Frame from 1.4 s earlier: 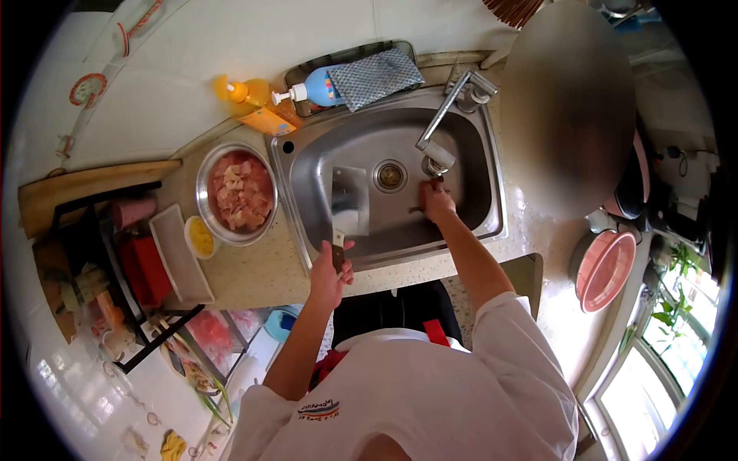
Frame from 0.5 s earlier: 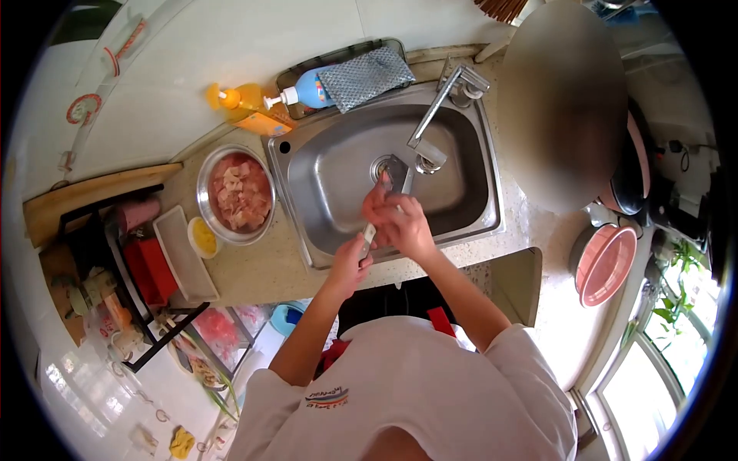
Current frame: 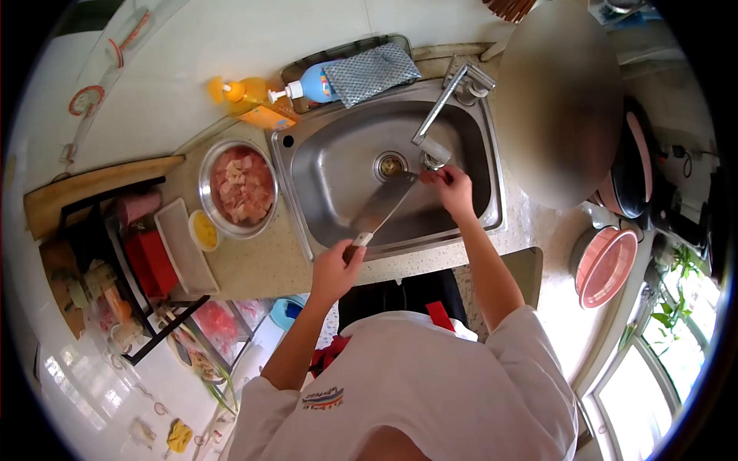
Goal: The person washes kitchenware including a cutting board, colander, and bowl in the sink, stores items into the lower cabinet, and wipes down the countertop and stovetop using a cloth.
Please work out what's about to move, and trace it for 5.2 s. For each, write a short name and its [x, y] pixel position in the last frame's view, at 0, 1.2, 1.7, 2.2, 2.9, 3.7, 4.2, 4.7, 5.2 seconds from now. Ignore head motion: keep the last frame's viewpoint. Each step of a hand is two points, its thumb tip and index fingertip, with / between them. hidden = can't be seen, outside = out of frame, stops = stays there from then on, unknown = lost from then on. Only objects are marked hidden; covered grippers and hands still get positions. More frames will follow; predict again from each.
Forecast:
steel cleaver: [381, 210] [390, 204] [393, 211] [392, 206] [448, 290] [512, 429] [526, 447] [549, 450] [567, 440]
reddish-brown rag: [435, 176] [441, 181] [405, 185] [442, 173] stops
left hand: [362, 248]/[356, 245] [377, 242]/[368, 229] [382, 244]/[374, 230] [373, 242]/[365, 239] [424, 286]/[415, 296] [511, 427]/[518, 426] [530, 446]/[534, 446] [552, 453]/[555, 453] [567, 445]/[570, 444]
right hand: [437, 174]/[438, 170] [428, 201]/[427, 191] [411, 198]/[406, 190] [450, 190]/[451, 175] [470, 291]/[475, 283] [508, 431]/[508, 432] [520, 447]/[520, 448] [542, 448]/[543, 449] [563, 439]/[564, 438]

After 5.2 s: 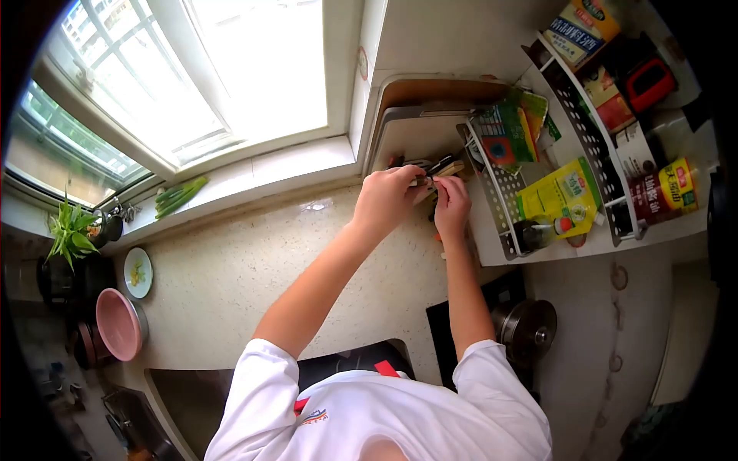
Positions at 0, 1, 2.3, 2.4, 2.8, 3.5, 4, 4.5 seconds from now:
pink plastic colander: [118, 324] [118, 324] [118, 324] [118, 324] [118, 324] [116, 328] [121, 393] [152, 442]
left hand: [422, 185]/[420, 173] [446, 182]/[440, 174] [222, 391]/[223, 382] [212, 409]/[211, 400] [188, 433]/[185, 425] [141, 405]/[142, 399] [138, 419]/[140, 411] [164, 453]/[165, 450]
right hand: [440, 182]/[438, 178] [442, 187]/[442, 177] [274, 344]/[264, 334] [248, 356]/[239, 346] [171, 370]/[169, 357] [125, 332]/[130, 331] [126, 395]/[130, 394] [145, 415]/[143, 410]

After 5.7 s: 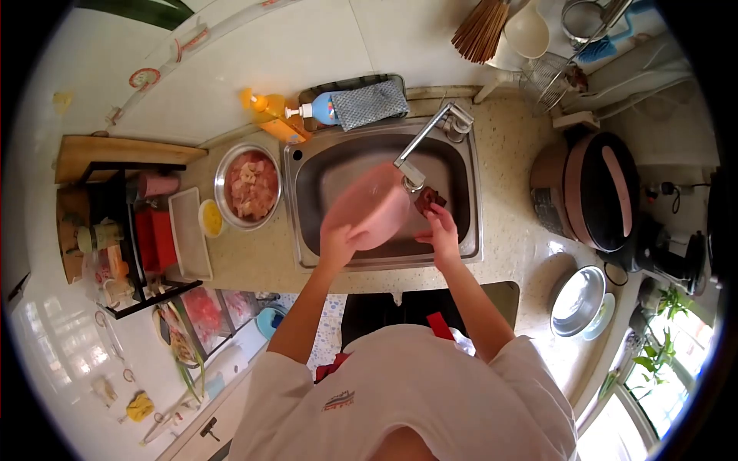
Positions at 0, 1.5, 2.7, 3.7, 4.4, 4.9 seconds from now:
pink plastic colander: [367, 207] [334, 216] [334, 223] [323, 207] [335, 227] [399, 220]
gray mesh scouring cloth: [369, 104] [369, 104] [333, 236] [323, 229] [443, 221] [427, 151]
left hand: [365, 234]/[354, 234] [292, 230]/[309, 227] [292, 232]/[313, 234] [303, 226]/[320, 238] [340, 279]/[332, 275] [382, 271]/[381, 266]
right hand: [431, 213]/[431, 205] [367, 140]/[362, 114] [345, 257]/[334, 242] [339, 254]/[329, 239] [458, 215]/[462, 208] [434, 152]/[448, 113]

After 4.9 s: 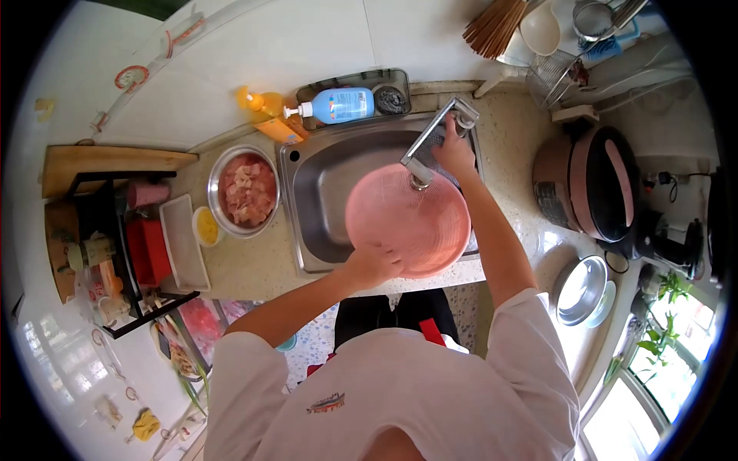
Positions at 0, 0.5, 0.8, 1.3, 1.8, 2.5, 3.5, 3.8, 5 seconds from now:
pink plastic colander: [408, 220] [384, 201] [405, 188] [394, 216] [381, 204] [351, 244] [349, 264] [344, 249] [293, 296]
gray mesh scouring cloth: [430, 148] [465, 168] [487, 208] [479, 221] [442, 170] [450, 172] [366, 91] [374, 91] [374, 91]
left hand: [391, 273]/[390, 268] [379, 251]/[377, 251] [410, 236]/[395, 230] [389, 225]/[377, 224] [341, 205]/[352, 198] [292, 256]/[308, 232] [298, 270]/[318, 256] [297, 262]/[308, 251] [314, 346]/[321, 339]
right hand: [437, 149]/[451, 108] [475, 167]/[479, 130] [500, 209]/[521, 180] [492, 222]/[509, 193] [443, 153]/[437, 125] [433, 137]/[441, 98] [377, 115]/[366, 96] [398, 186]/[393, 166] [323, 340]/[333, 306]

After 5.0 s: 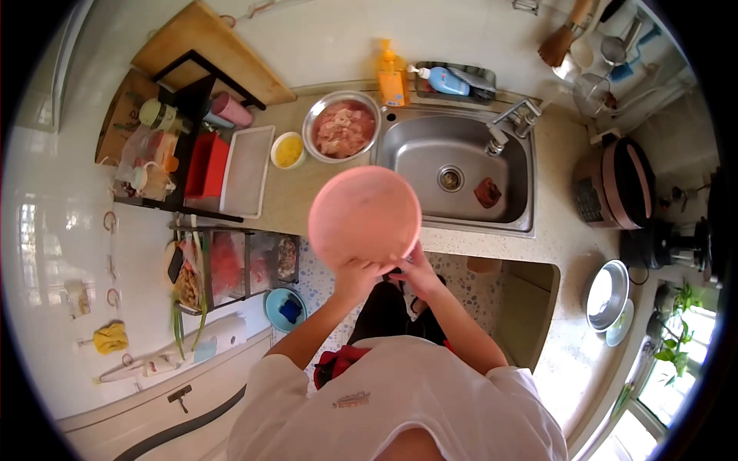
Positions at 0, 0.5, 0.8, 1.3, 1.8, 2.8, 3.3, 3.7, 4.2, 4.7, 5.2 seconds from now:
pink plastic colander: [364, 220] [314, 205] stops
empty steel bowl: [607, 295] [607, 295] [607, 295] [607, 295] [608, 293] [486, 212] [438, 187] [428, 185] [428, 173] [434, 155] [443, 157]
left hand: [373, 271]/[385, 264] [337, 244]/[335, 231] [404, 245]/[408, 218] [577, 284]/[573, 265] [592, 283]/[590, 265] [446, 232]/[448, 220] [404, 205]/[410, 204] [395, 195]/[396, 200] [394, 160]/[381, 160] [417, 146]/[402, 127] [421, 147]/[408, 127]
right hand: [392, 257]/[404, 234] [436, 271]/[436, 265] [511, 307]/[514, 301] [594, 338]/[594, 337] [608, 322]/[608, 318] [524, 235]/[520, 222] [479, 200]/[473, 197] [468, 199]/[462, 197] [460, 200]/[454, 200] [442, 202]/[444, 203] [450, 205]/[444, 202]

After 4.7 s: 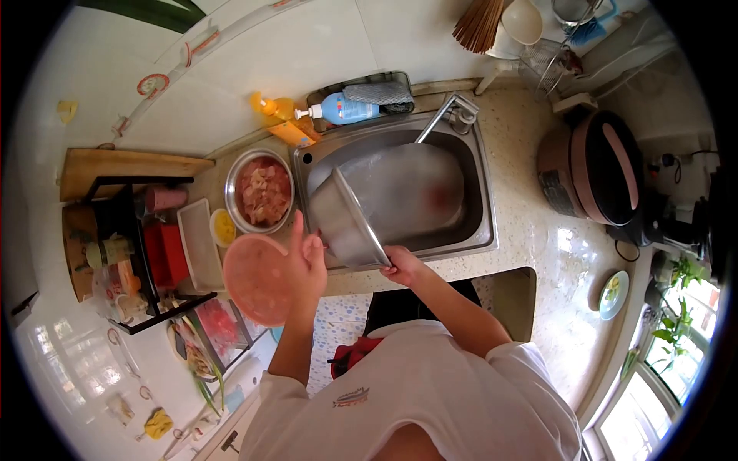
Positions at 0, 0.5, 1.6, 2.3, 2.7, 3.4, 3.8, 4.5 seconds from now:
pink plastic colander: [261, 279] [261, 279] [261, 279] [258, 282] [264, 316] [277, 361] [276, 350] [272, 304]
empty steel bowl: [348, 219] [359, 218] [274, 325] [253, 286] [260, 317] [276, 360] [276, 348] [268, 304]
left hand: [316, 238]/[297, 215] [320, 241]/[303, 215] [269, 355]/[256, 344] [238, 312]/[226, 301] [244, 343]/[244, 328] [274, 389]/[274, 380] [272, 375]/[270, 366] [263, 319]/[265, 313]
right hand: [379, 251]/[380, 253] [388, 253]/[381, 250] [317, 328]/[312, 305] [289, 297]/[294, 283] [298, 325]/[299, 314] [297, 299]/[290, 295] [283, 286]/[266, 277] [299, 304]/[305, 294]

